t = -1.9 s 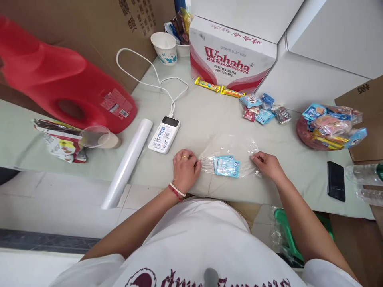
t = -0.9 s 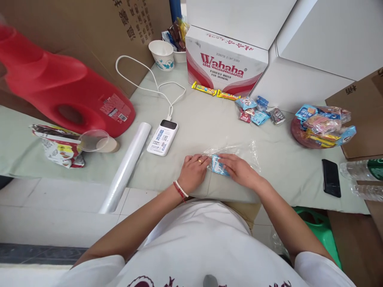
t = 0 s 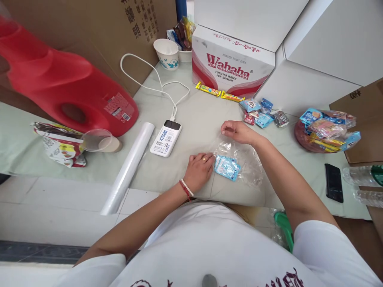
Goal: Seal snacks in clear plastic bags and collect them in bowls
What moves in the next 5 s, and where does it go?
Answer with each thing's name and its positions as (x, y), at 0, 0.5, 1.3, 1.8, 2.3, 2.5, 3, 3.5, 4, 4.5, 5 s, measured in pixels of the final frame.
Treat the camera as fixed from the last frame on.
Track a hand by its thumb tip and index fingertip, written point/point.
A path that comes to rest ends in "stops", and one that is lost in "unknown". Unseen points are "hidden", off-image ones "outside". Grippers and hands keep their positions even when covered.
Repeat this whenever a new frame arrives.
blue snack packets in clear plastic wrap: (227, 167) (221, 167) (222, 167) (227, 165) (225, 168) (226, 165) (234, 161) (235, 174) (291, 115) stops
left hand: (211, 165)/(217, 159) (207, 153)/(208, 155) (203, 167)/(199, 169) (219, 165)/(224, 165) (218, 166)/(212, 160) (221, 168)/(218, 167) (230, 183)/(232, 172) (232, 173)/(231, 169) (194, 176)/(191, 170) (196, 105)/(196, 108) (176, 68)/(167, 53)
right hand: (222, 133)/(221, 134) (211, 157)/(213, 160) (206, 188)/(200, 178) (218, 186)/(211, 180) (245, 168)/(246, 170) (230, 169)/(230, 172) (236, 163)/(234, 163) (239, 177)/(239, 170) (293, 121)/(289, 124) (273, 160)/(270, 159) (269, 160)/(266, 158)

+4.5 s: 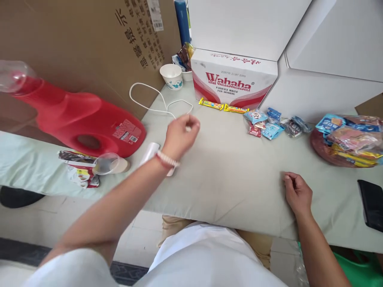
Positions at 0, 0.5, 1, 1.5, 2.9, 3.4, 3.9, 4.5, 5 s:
white paper cup with teal pattern: (172, 76) (174, 77) (199, 119) (238, 184) (224, 180) (217, 181) (209, 179) (236, 191) outside
crumpled whitish plastic bags: hidden hidden hidden (237, 185) (248, 107) (254, 122) (255, 120) stops
left hand: (196, 126)/(196, 128) (181, 89)/(172, 77) unknown
right hand: (287, 178)/(285, 175) (282, 178)/(279, 175) (283, 178)/(279, 175) (248, 188)/(240, 181) (247, 110)/(250, 105) (254, 122)/(257, 121) unknown

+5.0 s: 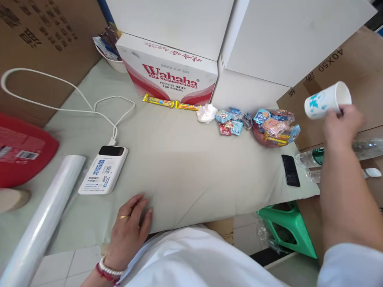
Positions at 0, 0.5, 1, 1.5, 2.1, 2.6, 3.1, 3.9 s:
white paper cup with teal pattern: (327, 101) (280, 102) stops
white square plastic bowl: (115, 61) (115, 61) (115, 61) (113, 72) (112, 86) (153, 113) (188, 103) (197, 184)
bunch of assorted snacks with yellow pouch: (109, 43) (109, 43) (109, 43) (105, 52) (100, 64) (145, 97) (162, 103) (179, 109)
left hand: (149, 209)/(150, 199) (148, 204)/(151, 200) (126, 78)/(126, 82) unknown
right hand: (328, 119)/(328, 108) (280, 142)/(279, 138) (241, 191)/(241, 185) unknown

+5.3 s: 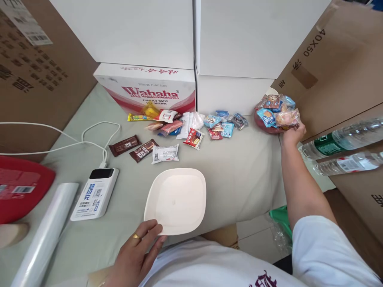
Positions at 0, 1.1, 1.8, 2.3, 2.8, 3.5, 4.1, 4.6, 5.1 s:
blue snack packets in clear plastic wrap: (241, 119) (241, 119) (241, 119) (236, 118) (262, 109) (256, 138) hidden hidden hidden
white square plastic bowl: (176, 201) (198, 192) (246, 151) (234, 144) stops
red bowl full of wrapped snacks: (276, 114) (273, 106) stops
wrapped dark brown snack packet: (238, 122) (238, 122) (238, 122) (235, 120) (262, 114) (256, 140) hidden hidden hidden
wrapped dark blue snack packet: (222, 114) (222, 114) (222, 114) (222, 114) (222, 114) (222, 114) (234, 108) (256, 135) (255, 138)
left hand: (159, 236)/(163, 229) (178, 224)/(187, 216) (139, 237)/(143, 226) stops
right hand: (291, 128)/(290, 117) (223, 222)/(211, 214) (259, 127)/(261, 120) (238, 126)/(241, 116) (265, 118)/(267, 107) (253, 126)/(253, 124) (232, 115)/(236, 105) (256, 143)/(258, 133) (239, 126)/(239, 121)

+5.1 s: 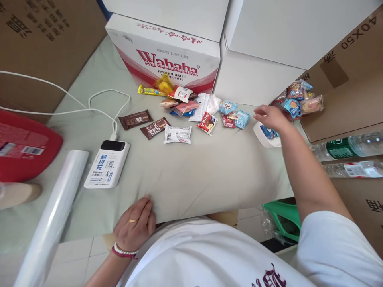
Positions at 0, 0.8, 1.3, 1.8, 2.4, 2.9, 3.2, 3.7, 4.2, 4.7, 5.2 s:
wrapped light blue snack packet: (241, 119) (283, 126) (274, 132) (272, 134) (272, 134) (272, 134) (272, 134) hidden hidden hidden hidden
wrapped pale blue packet with white logo: (227, 107) (227, 107) (227, 107) (227, 109) (289, 111) (273, 123) stops
wrapped small red snack packets: (229, 120) (229, 120) (229, 120) (229, 120) (229, 120) (229, 120) (226, 122) (262, 121) (277, 139) (274, 137) (259, 119)
right hand: (255, 117)/(255, 113) (288, 123)/(293, 115) (282, 135)/(281, 134) (226, 103)/(231, 107) (291, 109)/(293, 106) (282, 115)/(282, 114) (224, 129)/(228, 114) (262, 126)/(266, 115) (270, 141)/(280, 134) (270, 135)/(281, 131) (201, 127)/(206, 115)

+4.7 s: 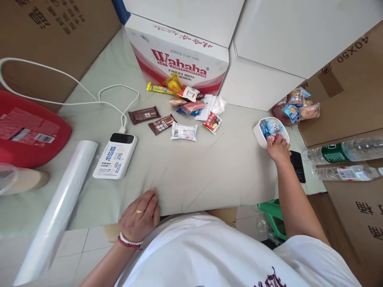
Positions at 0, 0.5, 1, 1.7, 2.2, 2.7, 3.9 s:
crumpled whitish plastic bags: (219, 104) (219, 104) (219, 104) (219, 104) (219, 104) (218, 105) (198, 150)
white square plastic bowl: (271, 133) (271, 133) (271, 132) (262, 118) stops
wrapped small red snack packets: (275, 139) (261, 120) stops
red and white snack packet: (212, 123) (210, 120) (228, 126) stops
left hand: (153, 201)/(161, 193) (153, 202)/(162, 192) (154, 200)/(160, 195) (153, 200)/(160, 195) (166, 160)/(169, 149) (178, 150)/(181, 140) (196, 155)/(195, 157)
right hand: (271, 136)/(281, 133) (206, 125)/(211, 115) (260, 141)/(267, 131) (253, 125)/(259, 118) (218, 140)/(214, 141) (224, 103)/(224, 102) (204, 148)/(209, 148)

